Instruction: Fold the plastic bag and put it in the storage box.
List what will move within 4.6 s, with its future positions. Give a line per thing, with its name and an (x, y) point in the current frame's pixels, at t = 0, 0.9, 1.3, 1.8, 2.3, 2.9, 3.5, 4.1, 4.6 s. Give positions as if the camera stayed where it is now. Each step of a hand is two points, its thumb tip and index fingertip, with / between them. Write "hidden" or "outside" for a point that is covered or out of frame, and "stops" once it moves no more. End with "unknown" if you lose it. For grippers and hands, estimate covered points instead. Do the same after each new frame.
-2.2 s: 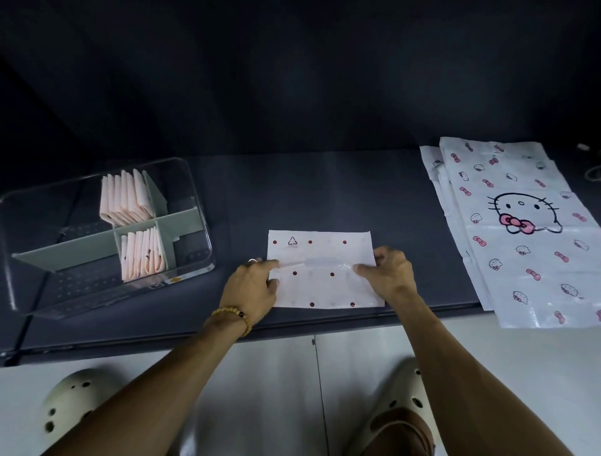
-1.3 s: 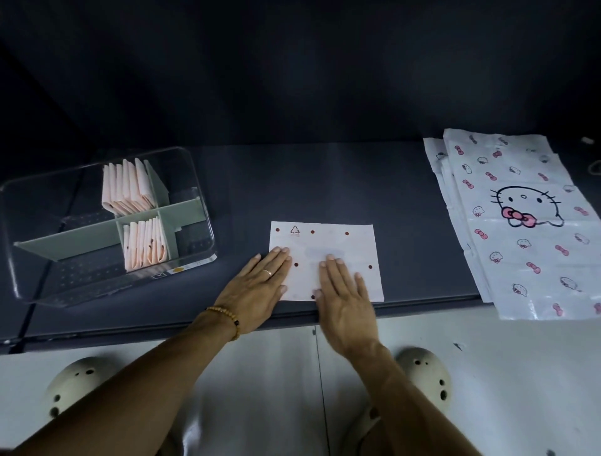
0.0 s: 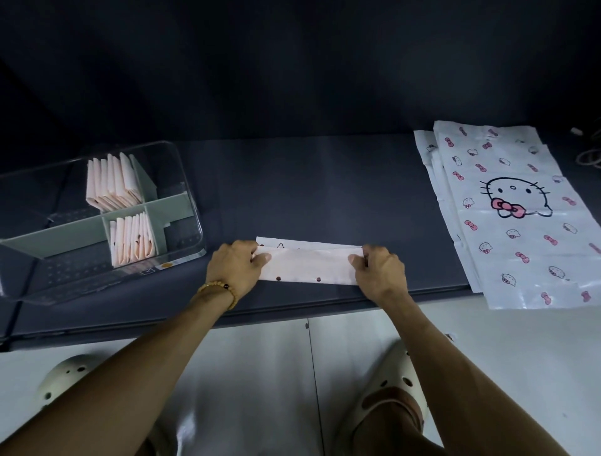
pink dotted plastic bag: (310, 262) (313, 259) (296, 257) (304, 267) (295, 267) (286, 265) (290, 265) (282, 249) (293, 265)
left hand: (265, 251)/(248, 266) (268, 261)/(277, 237) (266, 261)/(274, 235) (268, 280)/(268, 256) (269, 299)/(274, 292) (277, 267)/(269, 284) (282, 266)/(288, 247) (307, 271)/(317, 243) (277, 257)/(286, 231)
right hand: (354, 253)/(363, 261) (352, 250)/(365, 245) (300, 266)/(303, 238) (347, 276)/(349, 256) (301, 302)/(297, 286) (309, 262)/(308, 269) (308, 252)/(316, 250) (315, 279)/(320, 249) (315, 279)/(320, 254)

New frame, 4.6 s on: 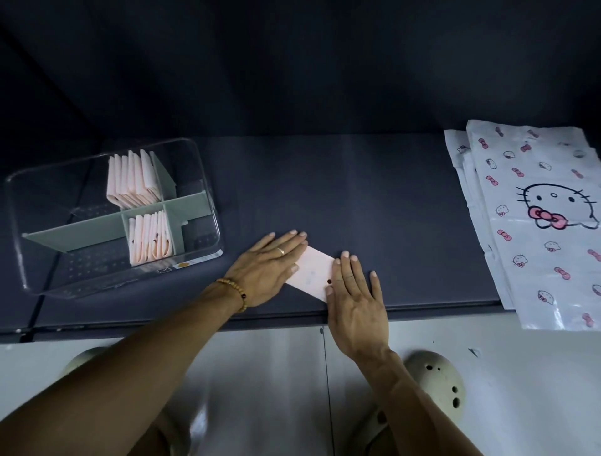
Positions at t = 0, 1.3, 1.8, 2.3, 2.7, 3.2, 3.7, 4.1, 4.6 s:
pink dotted plastic bag: (312, 272) (221, 180) (183, 157) (168, 156) (165, 170) (161, 173) (159, 179) stops
white Hello Kitty plastic bag: (558, 210) (558, 210) (558, 210) (558, 210) (558, 210) (558, 210) (558, 210) (558, 210) (567, 217)
left hand: (294, 261)/(305, 234) (148, 179)/(117, 168) (136, 189)/(125, 178) (129, 192)/(110, 177) (124, 192)/(113, 175) (122, 190)/(116, 173) (248, 202)/(250, 190) (499, 258)/(504, 244) (540, 286)/(532, 276)
right hand: (333, 287)/(339, 260) (221, 192)/(212, 196) (182, 166)/(185, 185) (156, 173)/(160, 183) (141, 186)/(151, 193) (146, 183)/(147, 185) (384, 189)/(376, 185) outside (577, 289)/(576, 291)

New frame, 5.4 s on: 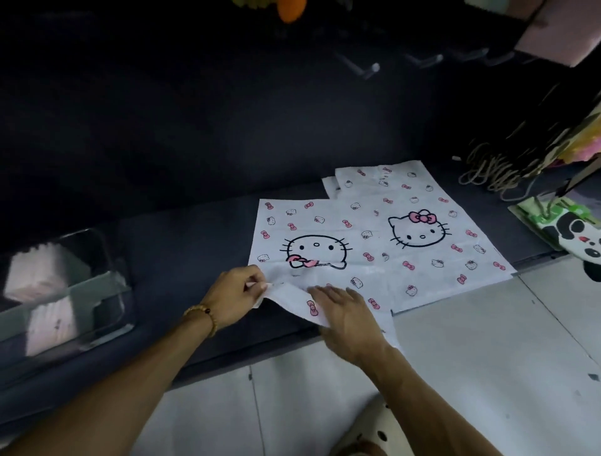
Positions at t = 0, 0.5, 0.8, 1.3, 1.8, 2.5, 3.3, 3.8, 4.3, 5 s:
white Hello Kitty plastic bag: (316, 261) (236, 301) (243, 293) (242, 292) (244, 291) (243, 289) (240, 292) (241, 299) (253, 310) (252, 308)
left hand: (265, 283)/(264, 292) (182, 306)/(197, 312) (184, 321)/(184, 326) (189, 315)/(184, 310) (213, 314)/(212, 292) (229, 337)/(218, 295) (233, 344)/(227, 304) (180, 303)/(178, 318) (178, 304)/(170, 306) (205, 327)/(199, 293)
right hand: (319, 323)/(310, 288) (271, 298)/(281, 301) (295, 249)/(321, 251) (300, 289)/(309, 302) (306, 299)/(306, 302) (217, 310)/(223, 286) (289, 324)/(286, 313) (298, 293)/(298, 297) (309, 286)/(320, 286) (300, 284)/(311, 273)

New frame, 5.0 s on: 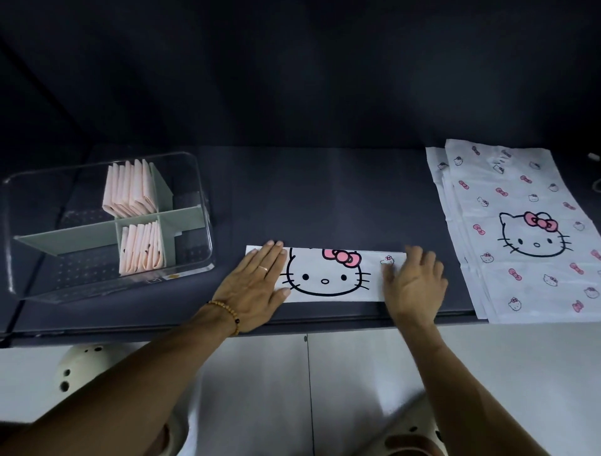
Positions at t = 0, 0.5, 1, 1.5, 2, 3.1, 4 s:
white Hello Kitty plastic bag: (326, 275) (319, 273) (328, 275) (313, 272) (307, 266) (310, 265) (318, 273)
left hand: (287, 286)/(282, 247) (286, 289)/(280, 247) (287, 289)/(294, 257) (265, 332)/(280, 302) (281, 292)/(285, 289) (296, 270)/(296, 248) (322, 276)/(329, 247)
right hand: (391, 265)/(406, 256) (317, 283)/(318, 254) (385, 275)/(395, 248) (330, 306)/(324, 277) (316, 284)/(319, 306) (335, 256)/(344, 247) (331, 294)/(340, 263)

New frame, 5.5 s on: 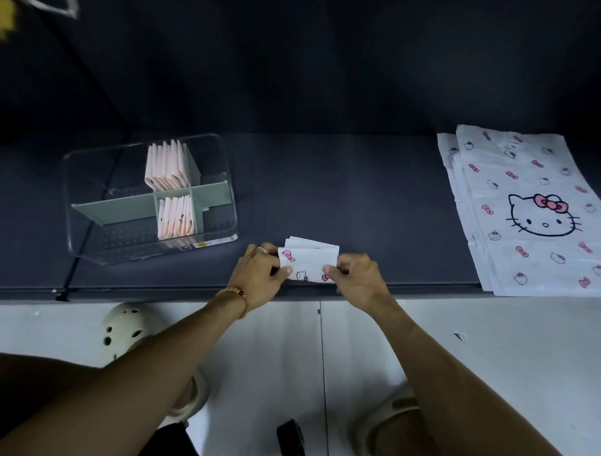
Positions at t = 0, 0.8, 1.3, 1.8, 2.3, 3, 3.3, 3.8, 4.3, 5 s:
white Hello Kitty plastic bag: (309, 261) (323, 261) (326, 264) (314, 260) (314, 257) (151, 193) (102, 161) (124, 162) (134, 177) (134, 177)
left hand: (288, 264)/(286, 269) (312, 261)/(317, 233) (320, 259)/(333, 235) (299, 244)/(300, 222) (314, 249)/(308, 244) (92, 203)/(90, 204) (76, 240)/(82, 230) (105, 225)/(111, 219) (172, 212)/(180, 208) (488, 240)/(487, 233)
right hand: (326, 267)/(335, 279) (334, 262)/(339, 242) (335, 268)/(342, 243) (334, 267)/(341, 244) (333, 251)/(343, 236) (150, 172)/(140, 188) (95, 156)/(106, 181) (99, 172)/(109, 191) (247, 154)/(248, 150) (541, 260)/(573, 250)

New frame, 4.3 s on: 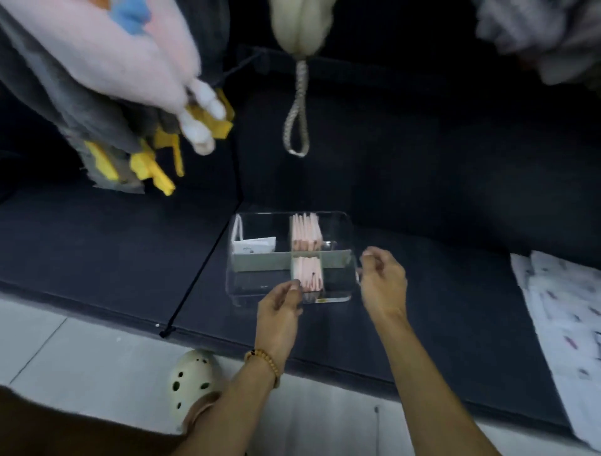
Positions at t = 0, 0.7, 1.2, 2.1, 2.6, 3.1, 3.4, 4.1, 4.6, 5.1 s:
white Hello Kitty plastic bag: (578, 334) (578, 334) (561, 347) (434, 328) (436, 329) (432, 321) (437, 322) (417, 333) (409, 328) (409, 331)
left hand: (297, 286)/(304, 283) (588, 383)/(584, 374) (598, 386)/outside (386, 375)/(404, 369) (373, 375)/(396, 362) (395, 353)/(399, 353) (391, 309)/(387, 323) (394, 310)/(401, 311) (378, 314)/(380, 321) (377, 309)/(361, 307)
right hand: (367, 251)/(363, 246) outside outside (491, 379)/(498, 353) (431, 316)/(427, 291) (481, 362)/(480, 335) outside/(531, 368) (521, 368)/(518, 370) (511, 392)/(513, 400) (511, 376)/(525, 395)

